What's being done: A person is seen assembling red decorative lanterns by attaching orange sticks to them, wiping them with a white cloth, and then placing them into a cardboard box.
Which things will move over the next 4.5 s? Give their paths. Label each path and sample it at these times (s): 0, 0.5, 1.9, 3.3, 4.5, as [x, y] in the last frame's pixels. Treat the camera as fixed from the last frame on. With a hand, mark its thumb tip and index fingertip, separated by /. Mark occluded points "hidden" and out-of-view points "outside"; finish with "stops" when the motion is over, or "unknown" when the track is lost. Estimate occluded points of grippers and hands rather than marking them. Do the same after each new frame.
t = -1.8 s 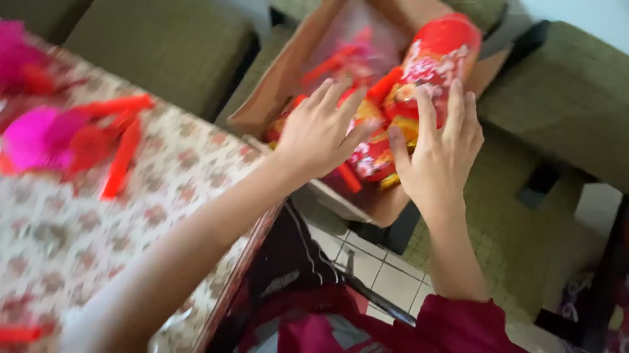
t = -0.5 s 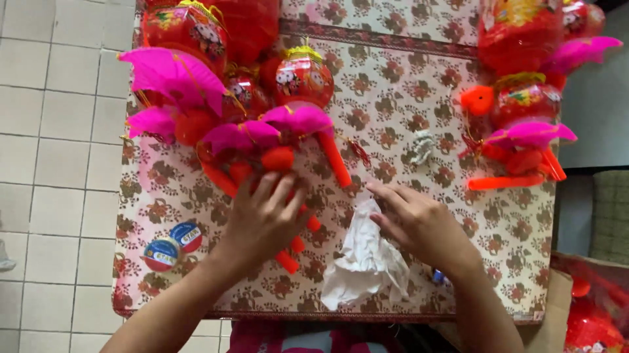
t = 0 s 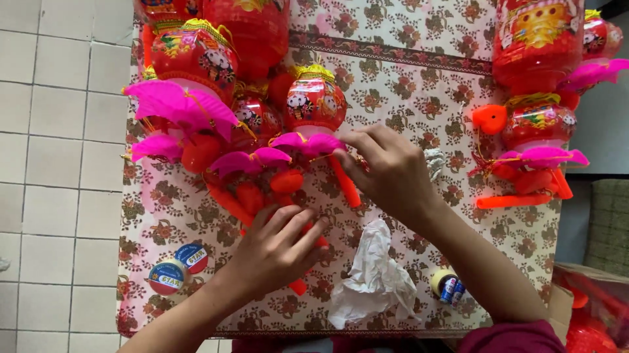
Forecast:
red lantern with pink canopy: [313, 114] [394, 137] [479, 272] [486, 241] [486, 241]
orange lantern handle tube: [290, 277] [310, 265] [346, 286] [348, 287] [344, 295]
orange handle cap: hidden [329, 218] hidden [380, 286] [380, 290]
left hand: [326, 243]/[321, 224] [330, 256]/[330, 241] [367, 292]/[368, 274] [362, 304]/[361, 277] [356, 300]/[363, 270]
right hand: [337, 151]/[340, 139] [441, 183]/[442, 179] [362, 319]/[384, 284] [382, 294]/[381, 282] [387, 299]/[381, 289]

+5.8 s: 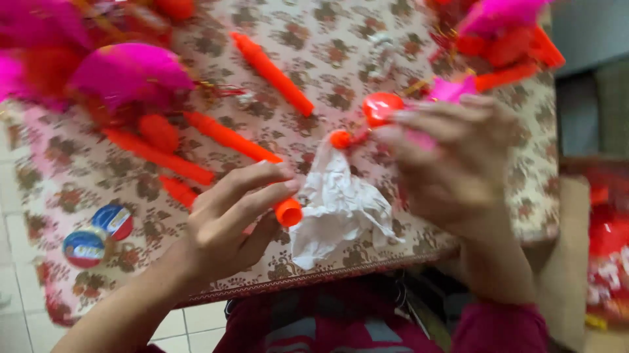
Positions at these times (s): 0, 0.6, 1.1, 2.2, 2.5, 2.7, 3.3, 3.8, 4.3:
orange lantern handle tube: [278, 199] [319, 239] [331, 246] [337, 260] [338, 265] [337, 257] [334, 255] [331, 249] [323, 250]
blue and white battery: hidden [435, 201] [432, 232] hidden hidden hidden hidden hidden hidden
blue and white battery: [444, 199] [444, 199] [444, 199] [444, 199] [450, 202] [462, 245] [381, 270] [368, 275] hidden
left hand: [272, 200]/[294, 187] [322, 242]/[335, 225] [337, 264]/[353, 233] [346, 267]/[354, 251] [347, 273]/[357, 259] [351, 273]/[356, 250] [351, 270]/[352, 246] [344, 263]/[348, 244] [339, 258]/[341, 236]
right hand: [393, 140]/[380, 136] [421, 222]/[440, 191] [433, 248]/[447, 242] [425, 229]/[434, 216] [438, 212]/[452, 204] [471, 260]/[469, 249] [378, 273]/[382, 248] [345, 289]/[371, 268] [348, 280]/[341, 233]

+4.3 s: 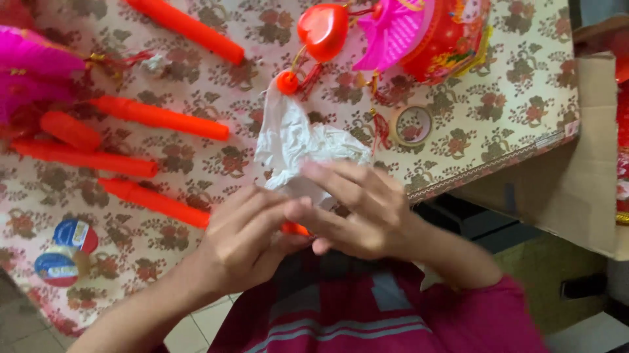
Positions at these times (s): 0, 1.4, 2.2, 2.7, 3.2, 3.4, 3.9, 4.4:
orange lantern handle tube: [285, 226] [217, 167] [211, 182] [214, 182] [206, 187] [213, 185] [214, 180] [214, 178]
orange handle cap: [287, 82] [273, 140] [269, 160] [268, 162] [265, 167] [273, 165] [276, 158] [280, 160]
left hand: [305, 231]/[304, 205] [244, 168]/[229, 135] [249, 193]/[225, 162] [250, 190]/[229, 161] [231, 177]/[222, 174] [247, 184]/[220, 168] [234, 182]/[220, 161] [221, 180]/[202, 142]
right hand: [316, 255]/[293, 205] [254, 141]/[251, 137] [265, 168]/[248, 164] [259, 175]/[249, 159] [254, 176]/[243, 166] [259, 181]/[252, 154] [260, 175]/[255, 151] [267, 176]/[260, 150]

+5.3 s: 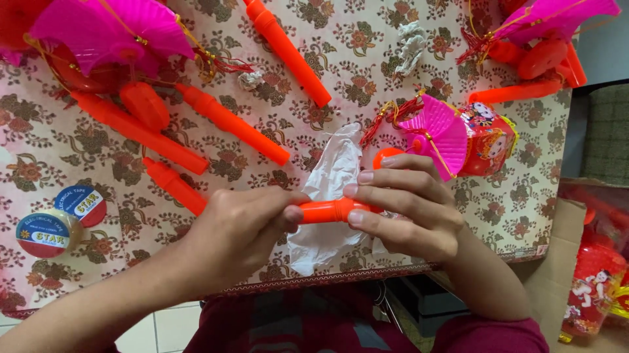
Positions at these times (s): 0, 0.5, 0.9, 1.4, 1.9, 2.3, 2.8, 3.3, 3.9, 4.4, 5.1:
orange lantern handle tube: [305, 212] [302, 199] [303, 185] [307, 195] [306, 198] [308, 202] [302, 201] [302, 214] [295, 196] [293, 194] [301, 198]
orange handle cap: [349, 209] [358, 194] [354, 179] [362, 194] [360, 195] [365, 199] [360, 197] [367, 210] [358, 188] [355, 186] [356, 192]
left hand: [295, 212]/[305, 202] [313, 216]/[308, 191] [303, 193]/[308, 170] [306, 204]/[314, 190] [304, 205]/[309, 182] [319, 233]/[312, 180] [306, 209]/[308, 193] [299, 224]/[312, 216] [294, 209]/[297, 183] [289, 193]/[297, 181] [309, 202]/[301, 180]
right hand: [352, 222]/[352, 213] [350, 208]/[354, 183] [345, 182]/[350, 173] [352, 201]/[356, 181] [348, 205]/[359, 193] [359, 214]/[363, 189] [345, 203]/[356, 191] [352, 225]/[362, 200] [347, 200]/[356, 184] [351, 194]/[346, 173] [345, 204]/[347, 178]

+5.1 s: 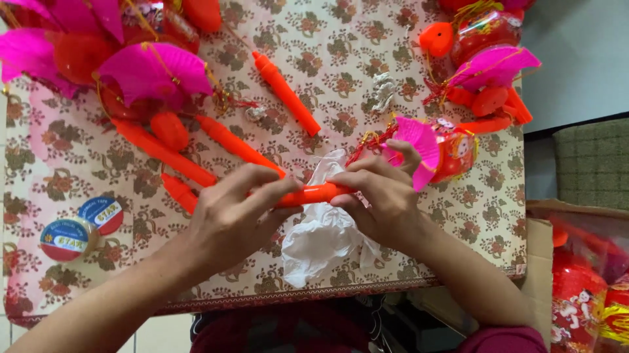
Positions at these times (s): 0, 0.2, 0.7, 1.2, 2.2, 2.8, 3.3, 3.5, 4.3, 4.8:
orange lantern handle tube: [295, 197] [299, 199] [290, 206] [278, 198] [283, 213] [282, 216] [292, 213] [292, 207] [289, 197] [282, 211]
orange handle cap: [339, 191] [341, 194] [333, 199] [344, 186] [321, 207] [318, 210] [325, 211] [324, 204] [328, 192] [325, 201]
left hand: [301, 204]/[295, 181] [301, 210]/[303, 187] [300, 213]/[305, 199] [294, 202]/[288, 203] [302, 214]/[301, 221] [304, 222]/[289, 219] [310, 222]/[301, 202] [303, 216]/[309, 198] [316, 208]/[302, 186] [304, 192]/[280, 225]
right hand: [330, 200]/[332, 182] [330, 205]/[335, 186] [327, 201]/[327, 200] [335, 186]/[348, 186] [327, 204]/[321, 207] [318, 211]/[317, 208] [321, 213]/[333, 212] [326, 202]/[325, 207] [325, 201]/[334, 190] [330, 209]/[341, 213]

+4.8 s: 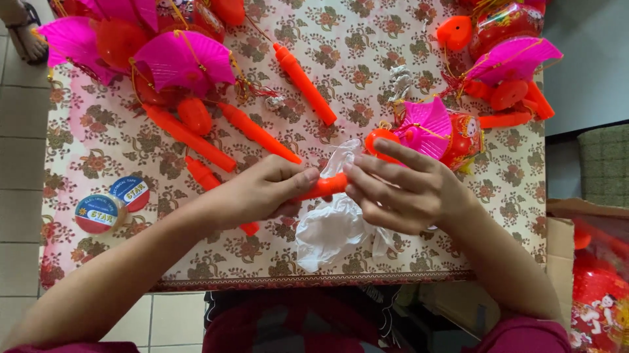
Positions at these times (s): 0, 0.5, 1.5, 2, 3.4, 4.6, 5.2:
orange lantern handle tube: [300, 191] [300, 187] [305, 188] [301, 184] [307, 176] [312, 175] [310, 189]
orange handle cap: [341, 182] [338, 184] [353, 188] [353, 185] [349, 176] [356, 173] [348, 187]
left hand: [321, 174]/[297, 206] [324, 191]/[331, 186] [331, 203]/[318, 161] [316, 181]/[321, 180] [311, 182]/[299, 170] [315, 179]/[310, 169] [329, 192]/[318, 180]
right hand: [346, 190]/[357, 195] [345, 194]/[341, 181] [344, 196]/[354, 189] [342, 196]/[353, 187] [354, 179]/[348, 184] [349, 175]/[347, 163] [342, 195]/[341, 171]

